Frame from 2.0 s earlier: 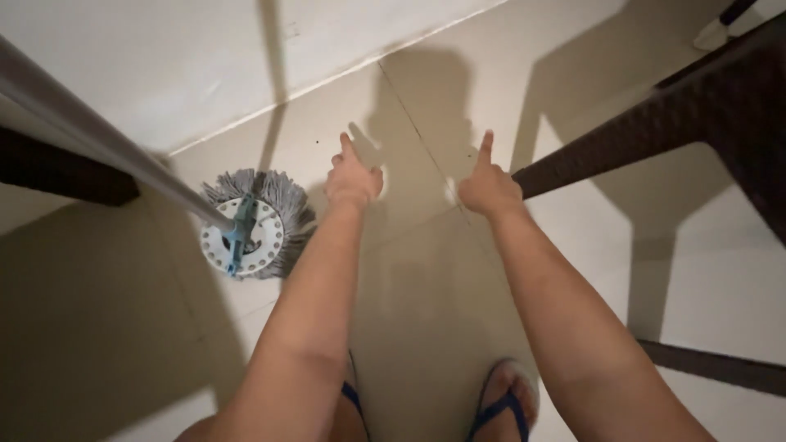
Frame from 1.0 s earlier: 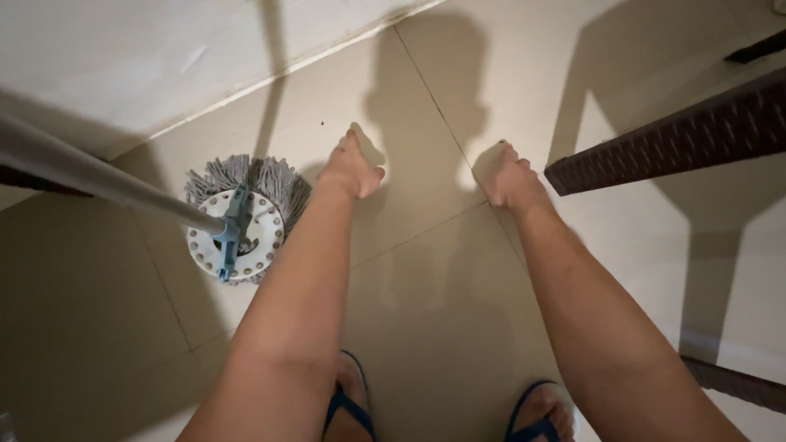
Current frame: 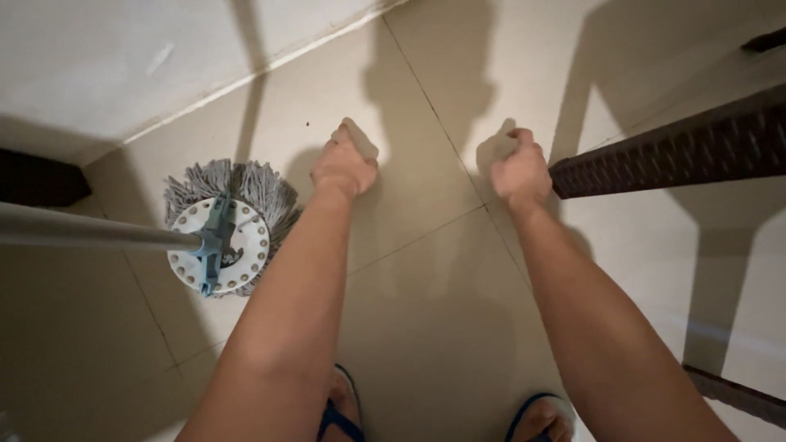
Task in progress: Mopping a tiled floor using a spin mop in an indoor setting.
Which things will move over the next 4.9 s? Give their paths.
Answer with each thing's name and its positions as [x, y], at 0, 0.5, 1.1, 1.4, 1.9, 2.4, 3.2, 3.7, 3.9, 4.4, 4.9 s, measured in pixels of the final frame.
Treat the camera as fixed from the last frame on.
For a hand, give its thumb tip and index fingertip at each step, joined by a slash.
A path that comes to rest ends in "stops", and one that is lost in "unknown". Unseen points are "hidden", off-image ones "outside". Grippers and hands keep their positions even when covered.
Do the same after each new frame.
tiny dark speck of debris: [307, 124] [307, 124] [307, 124] [307, 124] hidden hidden hidden hidden hidden [417, 73] outside
left hand: [371, 164]/[335, 122] [349, 168]/[313, 127] [343, 177]/[311, 135] [326, 160]/[312, 137] [325, 142]/[320, 140] [322, 138]/[321, 140] [306, 129]/[301, 128] [303, 106]/[299, 105] [328, 85]/[330, 86] [406, 74]/[410, 71] outside
right hand: [505, 164]/[515, 133] [430, 140]/[425, 111] [407, 144]/[403, 121] [406, 145]/[404, 123] [399, 141]/[396, 127] [397, 143]/[395, 129] [398, 140]/[394, 129] [392, 117]/[375, 100] [408, 115]/[391, 95] [461, 94]/[451, 58] outside

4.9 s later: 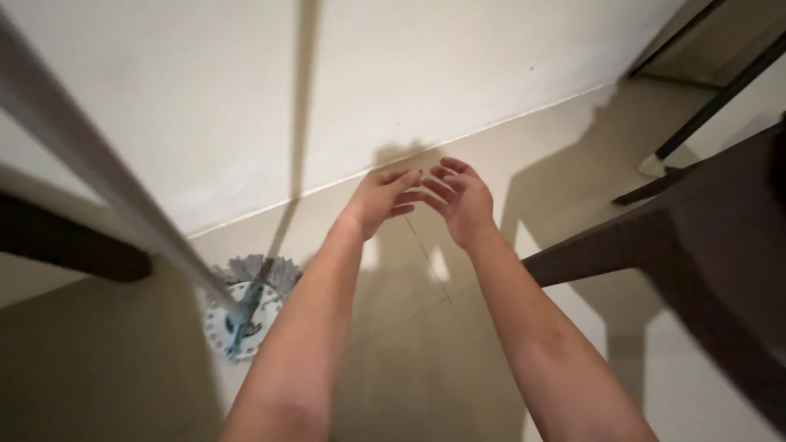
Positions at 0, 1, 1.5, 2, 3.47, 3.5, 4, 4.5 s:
left hand: [414, 171]/[420, 171] outside outside/[612, 10] [502, 171]/[498, 170] [497, 183]/[499, 183] [497, 182]/[499, 183] [503, 178]/[500, 183] [505, 179]/[502, 181]

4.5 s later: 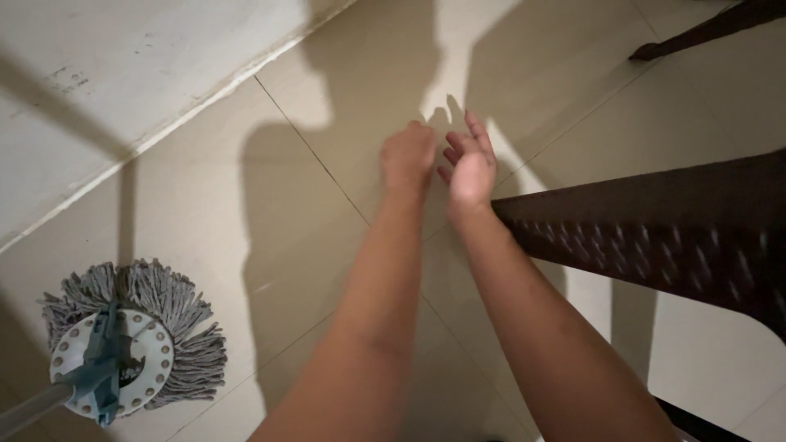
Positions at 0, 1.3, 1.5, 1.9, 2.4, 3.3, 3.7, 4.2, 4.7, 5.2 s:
spin mop with grey head and metal handle: [74, 387] [74, 387] [74, 387] [74, 387] outside hidden hidden hidden hidden hidden

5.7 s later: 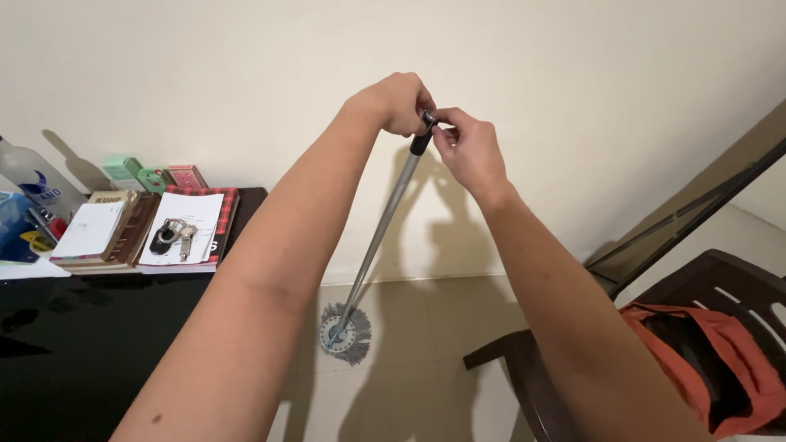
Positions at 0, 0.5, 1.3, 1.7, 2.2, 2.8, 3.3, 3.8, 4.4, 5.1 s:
spin mop with grey head and metal handle: [382, 226] [381, 226] [371, 238] [321, 258] [375, 222] [376, 220] [300, 255] [457, 244] [387, 273] [394, 319]
left hand: [415, 130]/[427, 119] [412, 128]/[427, 119] [412, 214]/[399, 202] [346, 229]/[335, 239] [380, 229]/[374, 239] [389, 226]/[384, 232] [309, 263]/[302, 271] [461, 260]/[456, 260] [394, 291]/[386, 291] [400, 330]/[390, 329]
right hand: [436, 131]/[432, 116] [435, 125]/[443, 115] [383, 116]/[385, 136] [309, 143]/[330, 170] [377, 134]/[396, 158] [344, 118]/[365, 138] [286, 162]/[311, 179] [473, 152]/[493, 181] [372, 174]/[400, 201] [396, 244]/[424, 279]

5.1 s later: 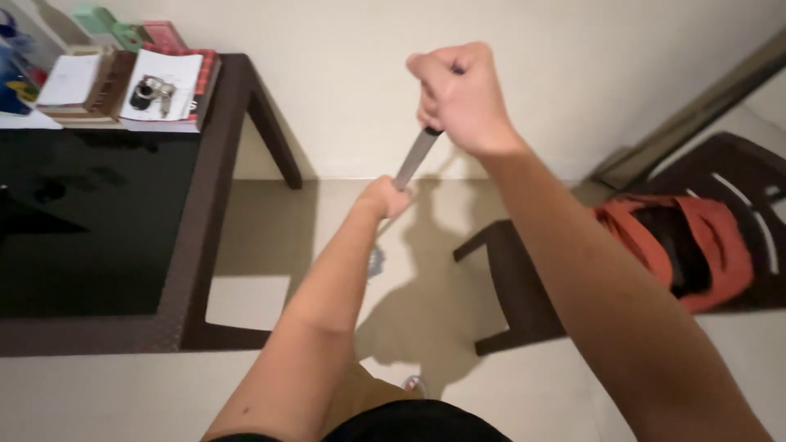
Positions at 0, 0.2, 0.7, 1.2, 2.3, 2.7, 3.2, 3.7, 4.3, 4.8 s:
spin mop with grey head and metal handle: [403, 179] [447, 192] [340, 215] [283, 217] [436, 235] [329, 229] [378, 211] [488, 216] [334, 163] [353, 124]
left hand: [408, 192]/[398, 193] [455, 203]/[445, 206] [369, 220]/[362, 225] [310, 224]/[305, 224] [459, 245]/[449, 253] [351, 235]/[341, 237] [389, 222]/[378, 221] [493, 234]/[484, 239] [352, 178]/[344, 181] [360, 149]/[359, 152]
right hand: [411, 63]/[441, 105] [444, 74]/[480, 117] [249, 110]/[293, 149] [270, 139]/[261, 164] [405, 133]/[420, 178] [320, 144]/[321, 186] [386, 127]/[389, 174] [509, 91]/[513, 138] [318, 75]/[331, 118] [355, 11]/[367, 52]

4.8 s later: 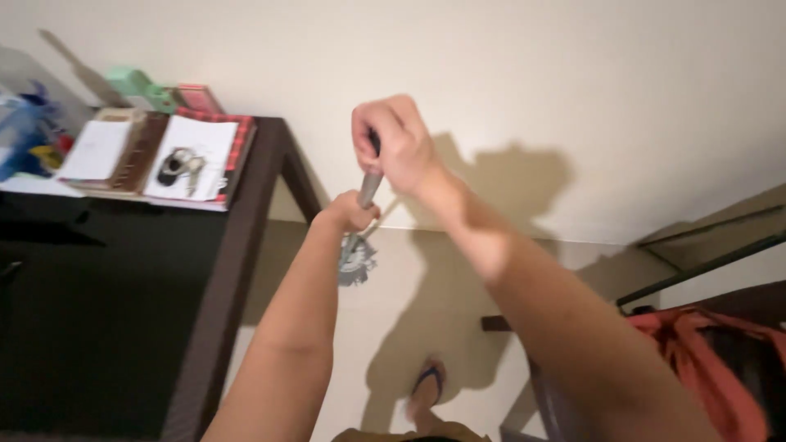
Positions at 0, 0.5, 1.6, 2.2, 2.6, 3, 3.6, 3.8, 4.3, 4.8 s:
spin mop with grey head and metal handle: [366, 199] [471, 175] [414, 224] [510, 262] [491, 221] [401, 216] [267, 258] [304, 258] [491, 301] [552, 379]
left hand: [376, 211]/[375, 212] [479, 190]/[479, 181] [430, 237]/[424, 235] [510, 275]/[508, 276] [488, 227]/[484, 223] [415, 215]/[411, 208] [296, 255]/[291, 253] [335, 256]/[329, 252] [498, 293]/[491, 294] [556, 379]/[545, 382]
right hand: [367, 111]/[377, 153] [449, 92]/[461, 123] [418, 126]/[430, 178] [580, 140]/[573, 191] [540, 128]/[535, 173] [379, 123]/[400, 170] [228, 188]/[254, 228] [284, 180]/[300, 225] [569, 244]/[564, 294] [627, 269]/[631, 321]

